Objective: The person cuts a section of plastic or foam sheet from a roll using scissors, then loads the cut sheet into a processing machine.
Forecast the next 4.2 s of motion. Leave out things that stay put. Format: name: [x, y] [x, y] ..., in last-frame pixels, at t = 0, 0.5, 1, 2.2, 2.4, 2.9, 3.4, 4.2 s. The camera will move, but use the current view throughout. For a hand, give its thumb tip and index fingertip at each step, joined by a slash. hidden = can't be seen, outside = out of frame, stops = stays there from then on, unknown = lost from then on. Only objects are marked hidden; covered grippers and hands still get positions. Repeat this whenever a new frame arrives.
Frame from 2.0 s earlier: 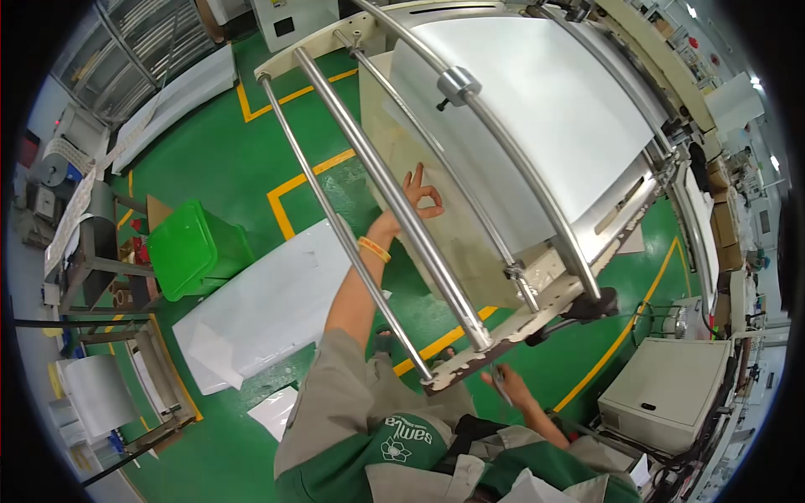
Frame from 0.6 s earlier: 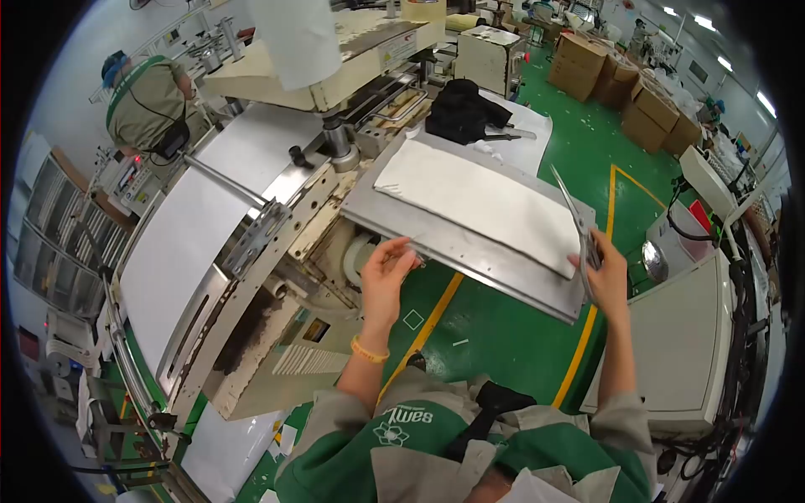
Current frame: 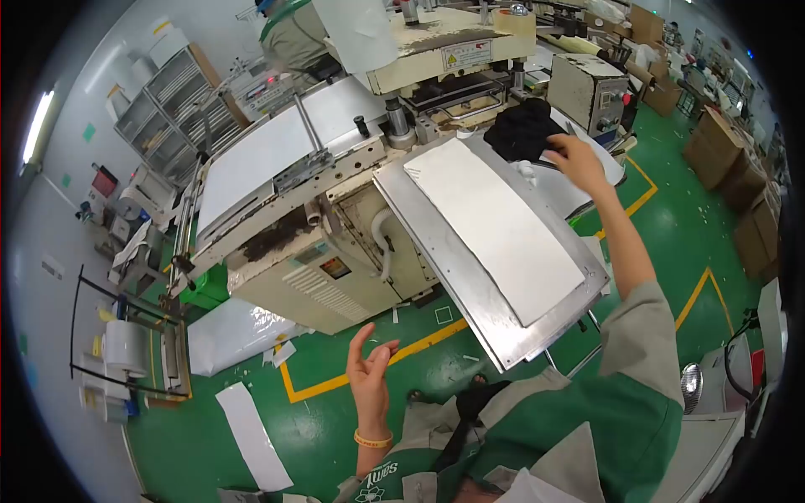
black cloth: [522, 130] [526, 129] [521, 132] [611, 423] [577, 447] [486, 502] hidden hidden
small white scrap: [526, 170] [527, 153] [467, 118] [635, 394] [602, 437] [503, 457] [541, 429] [678, 272]
left hand: [387, 351]/[372, 327] [423, 411]/[407, 392] [499, 423]/[478, 422] [629, 415]/[623, 411] [594, 444]/[588, 439] outside [508, 486]/[504, 488] [608, 396]/[604, 398]
right hand: [550, 155]/[554, 144] [531, 157]/[533, 157] [473, 119]/[477, 116] [636, 394]/[633, 394] [602, 440]/[598, 440] [499, 457]/[502, 456] [538, 430]/[532, 427] [675, 269]/[674, 270]

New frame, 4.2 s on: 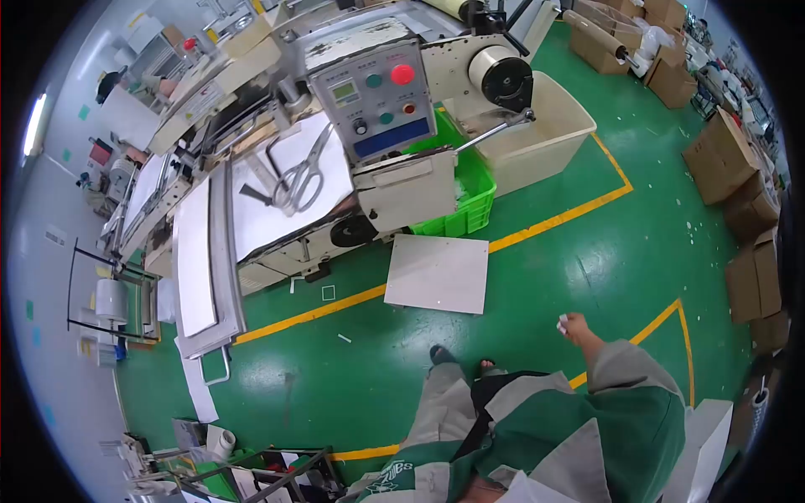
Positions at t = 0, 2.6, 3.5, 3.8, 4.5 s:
left hand: [403, 432]/[401, 430] [491, 333]/[478, 342] [406, 467]/[407, 467] [309, 439]/[307, 438] [172, 378]/[171, 375]
right hand: [559, 319]/[558, 319] [459, 178]/[458, 177] [413, 385]/[417, 390] [336, 393]/[341, 398] [308, 350]/[309, 353]

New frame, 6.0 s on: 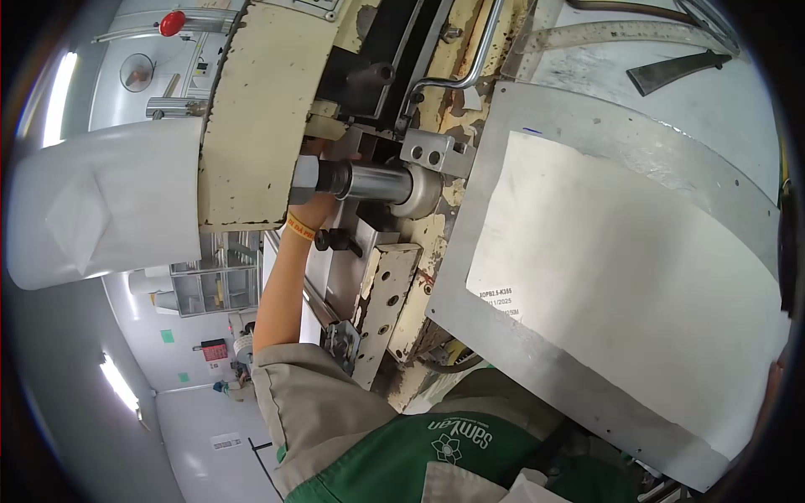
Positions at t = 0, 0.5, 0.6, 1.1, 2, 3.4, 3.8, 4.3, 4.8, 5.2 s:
left hand: [344, 164]/[336, 142] [333, 154]/[331, 129] [341, 152]/[341, 130] [324, 153]/[327, 126] [304, 139]/[301, 118] [289, 141]/[291, 124] [294, 118]/[282, 112] [302, 109]/[283, 108] [326, 133]/[304, 111] [335, 169]/[326, 128]

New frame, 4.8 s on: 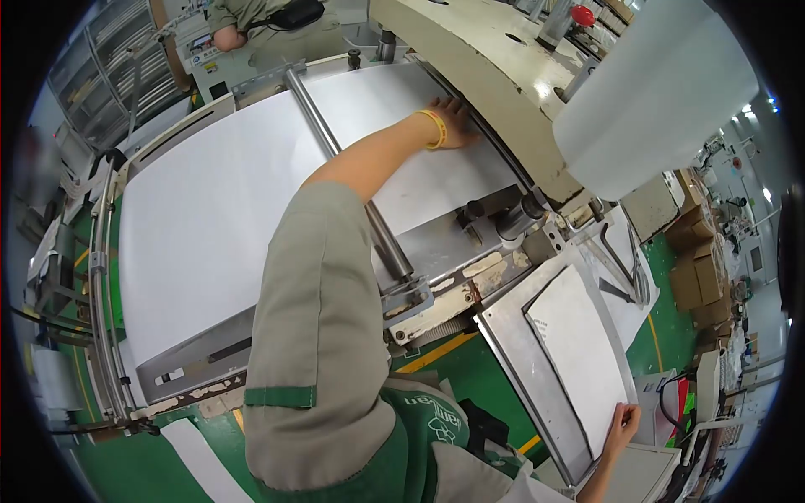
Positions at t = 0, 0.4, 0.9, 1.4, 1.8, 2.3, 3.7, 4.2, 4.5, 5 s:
left hand: [476, 140]/[468, 105] [488, 178]/[497, 149] [480, 143]/[477, 115] [483, 213]/[506, 194] [455, 124]/[439, 91] [441, 89]/[427, 68] unknown
right hand: [622, 407]/[623, 415] [621, 409]/[623, 415] [622, 408]/[623, 414] [622, 409]/[622, 416] [623, 409]/[624, 416] [623, 407]/[624, 413] outside [260, 309]/[250, 255] [331, 132]/[333, 111] [366, 135]/[388, 107]

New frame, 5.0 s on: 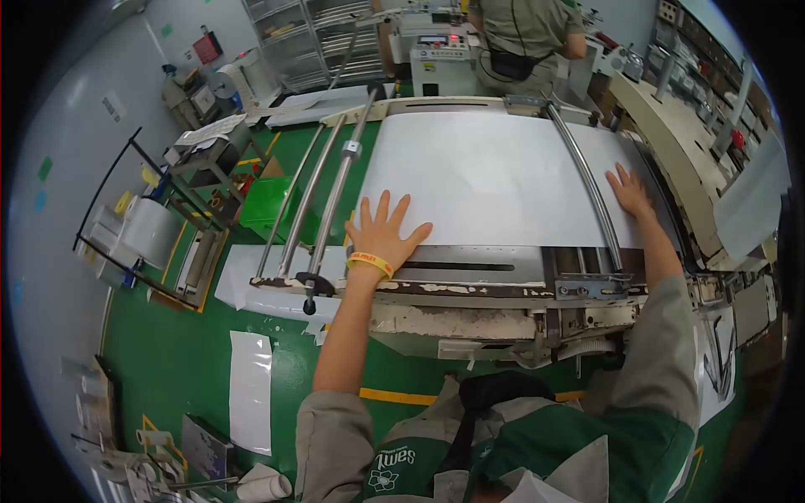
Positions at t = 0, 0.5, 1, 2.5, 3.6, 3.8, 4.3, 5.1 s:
left hand: [429, 230]/[404, 198] [406, 233]/[369, 209] [429, 217]/[408, 189] [405, 230]/[365, 208] outside outside outside outside
right hand: [608, 177]/[620, 165] [650, 272]/[656, 245] [644, 490]/[658, 474] [694, 415]/[704, 408] [671, 445]/[676, 417] [674, 388]/[675, 373] [676, 378]/[677, 372] [681, 368]/[682, 364]

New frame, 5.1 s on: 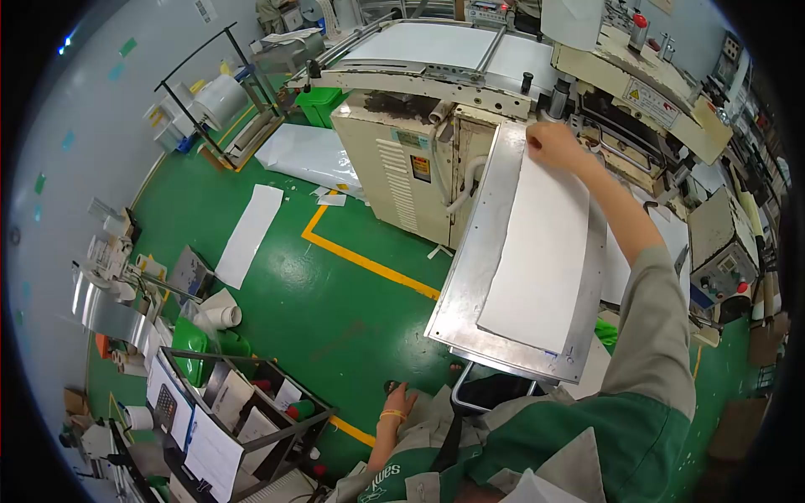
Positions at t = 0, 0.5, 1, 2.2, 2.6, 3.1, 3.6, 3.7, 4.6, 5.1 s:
large metal scissors: [671, 279] [671, 279] [671, 279] [671, 279] [671, 279] [671, 279] [673, 269] [674, 273] [255, 157] [264, 183]
left hand: [417, 394]/[406, 382] [421, 401]/[411, 390] [420, 406]/[410, 397] [422, 408]/[411, 398] [411, 398]/[403, 388] [335, 361]/[330, 351] [352, 372]/[348, 369] [336, 371]/[334, 370] [241, 277]/[243, 282] [237, 283]/[240, 287]
right hand: [536, 145]/[537, 143] [534, 149]/[533, 144] [533, 143]/[536, 139] [537, 160]/[536, 148] [518, 189]/[508, 172] [575, 214]/[589, 205] [670, 265]/[675, 260] [670, 269]/[677, 266] [260, 162]/[261, 155] [264, 189]/[269, 185]

